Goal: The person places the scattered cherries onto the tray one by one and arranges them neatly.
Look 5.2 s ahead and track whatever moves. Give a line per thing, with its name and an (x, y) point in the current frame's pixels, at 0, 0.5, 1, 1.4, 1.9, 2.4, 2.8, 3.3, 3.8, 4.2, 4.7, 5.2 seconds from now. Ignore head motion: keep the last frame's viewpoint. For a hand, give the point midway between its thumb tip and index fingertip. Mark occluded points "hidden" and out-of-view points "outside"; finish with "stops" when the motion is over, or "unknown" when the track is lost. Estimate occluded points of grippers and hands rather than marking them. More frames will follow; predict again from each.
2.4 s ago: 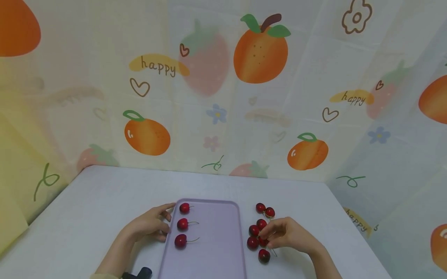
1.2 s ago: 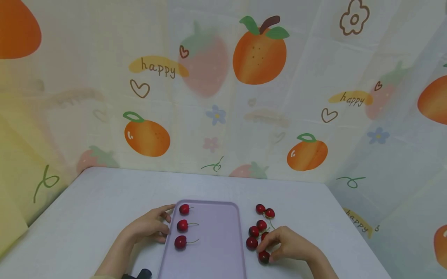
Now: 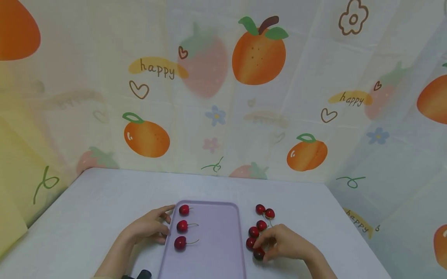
dark red cherry: (258, 254) (249, 243) (234, 236) (222, 233) (209, 228) (198, 230) (185, 242) (178, 256) (179, 261) (179, 263) stops
right hand: (254, 252) (245, 243) (229, 235) (217, 232) (205, 226) (192, 228) (179, 239) (172, 255) (173, 261) (174, 263) (174, 263) (175, 252)

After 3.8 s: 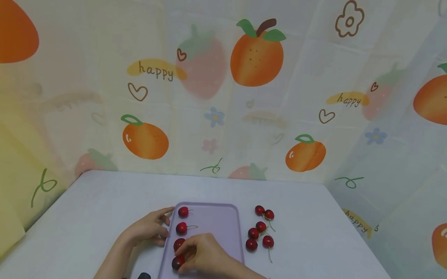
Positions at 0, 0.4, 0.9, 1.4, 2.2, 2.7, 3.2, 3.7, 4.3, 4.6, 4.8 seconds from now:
right hand: (173, 263) (173, 265) (174, 266) (174, 254) (205, 221) (240, 211) (261, 219) (264, 234) (263, 240) (261, 240) (259, 241)

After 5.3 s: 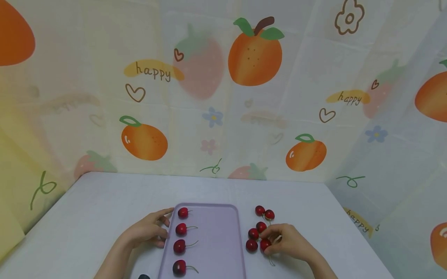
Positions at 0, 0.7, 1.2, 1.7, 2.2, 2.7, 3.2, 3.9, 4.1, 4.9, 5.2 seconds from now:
red cherry: (265, 246) (256, 245) (243, 244) (228, 242) (209, 245) (188, 264) (179, 276) hidden hidden hidden hidden
right hand: (258, 244) (251, 244) (237, 242) (223, 239) (203, 242) (182, 259) (174, 273) outside outside (176, 278) (180, 270)

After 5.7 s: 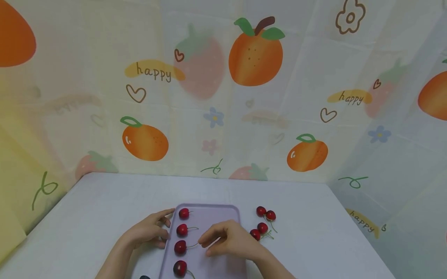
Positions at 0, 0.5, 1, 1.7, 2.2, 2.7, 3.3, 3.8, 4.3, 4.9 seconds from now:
red cherry: (270, 215) (270, 215) (270, 215) (270, 215) (270, 216) (273, 218) (272, 220) (270, 219) (272, 213) (266, 208)
right hand: (199, 246) (237, 215) (261, 206) (268, 213) (265, 218) (266, 219) (271, 221) (273, 217) (276, 212) (270, 206)

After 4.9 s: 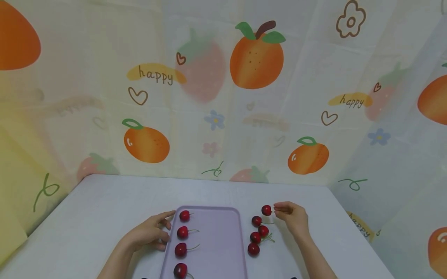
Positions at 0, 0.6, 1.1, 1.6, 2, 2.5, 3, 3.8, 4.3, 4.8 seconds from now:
red cherry: (266, 210) (253, 202) (235, 195) (218, 199) (211, 208) (209, 215) stops
right hand: (271, 208) (257, 200) (240, 192) (224, 196) (217, 204) (214, 211) (214, 214) (218, 209) (220, 201) (238, 192)

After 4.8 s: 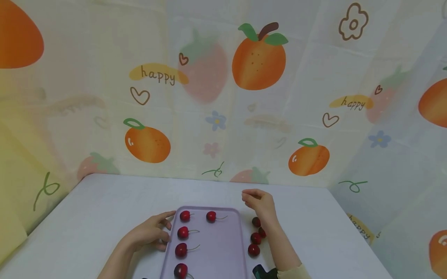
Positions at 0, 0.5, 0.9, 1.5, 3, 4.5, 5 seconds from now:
dark red cherry: (256, 222) (256, 222) (256, 222) (256, 222) (256, 222) (230, 222) (219, 226)
right hand: (239, 193) (264, 201) (271, 210) (267, 222) (267, 218) (242, 216) (231, 219)

